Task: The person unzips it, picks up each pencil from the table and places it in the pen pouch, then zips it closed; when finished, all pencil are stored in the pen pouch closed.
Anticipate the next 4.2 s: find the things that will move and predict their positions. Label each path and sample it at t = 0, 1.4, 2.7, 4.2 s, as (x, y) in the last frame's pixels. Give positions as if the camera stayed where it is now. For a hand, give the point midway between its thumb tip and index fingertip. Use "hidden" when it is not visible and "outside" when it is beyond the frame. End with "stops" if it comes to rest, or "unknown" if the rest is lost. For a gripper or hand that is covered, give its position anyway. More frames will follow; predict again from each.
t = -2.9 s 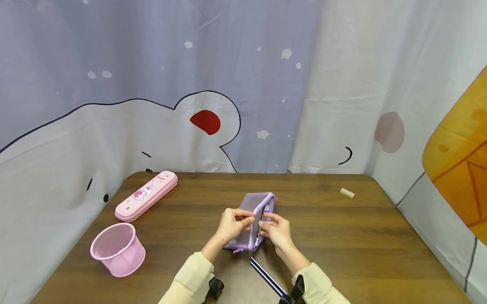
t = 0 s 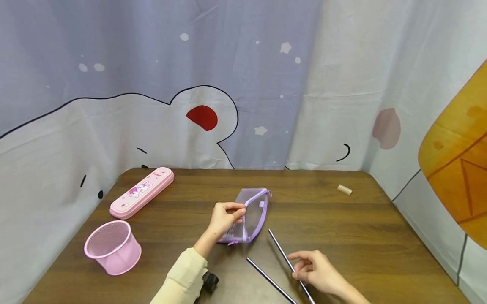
dark striped pencil: (291, 267) (264, 221) hidden hidden
dark striped pencil: (272, 282) (272, 282) (272, 282) (279, 265)
right hand: (286, 264) (260, 217) (264, 221) (282, 273)

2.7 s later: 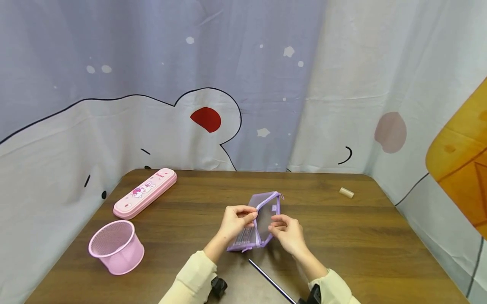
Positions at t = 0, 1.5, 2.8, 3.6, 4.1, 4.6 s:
dark striped pencil: (274, 283) (281, 267) (273, 234) (266, 226) (265, 224) hidden
right hand: (267, 223) (285, 275) (272, 233) (263, 223) (261, 226) (286, 228)

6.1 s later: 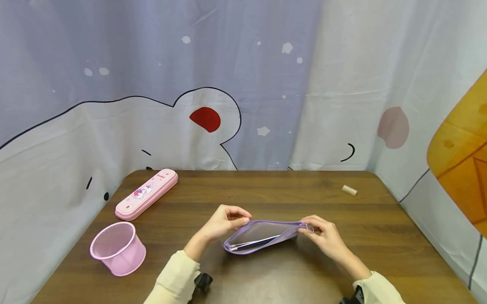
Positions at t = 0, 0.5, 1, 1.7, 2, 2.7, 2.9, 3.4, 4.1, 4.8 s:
purple mesh zipper pouch: (263, 236) (267, 230) (266, 228) (264, 229) (261, 230) (245, 227) (245, 227) (242, 225) (252, 227) (270, 220)
left hand: (247, 219) (228, 225) (229, 223) (227, 217) (255, 213) (289, 234) (288, 231) (283, 222) (273, 218) (239, 208)
right hand: (295, 226) (299, 221) (299, 219) (295, 221) (287, 224) (282, 231) (282, 230) (281, 226) (285, 221) (301, 211)

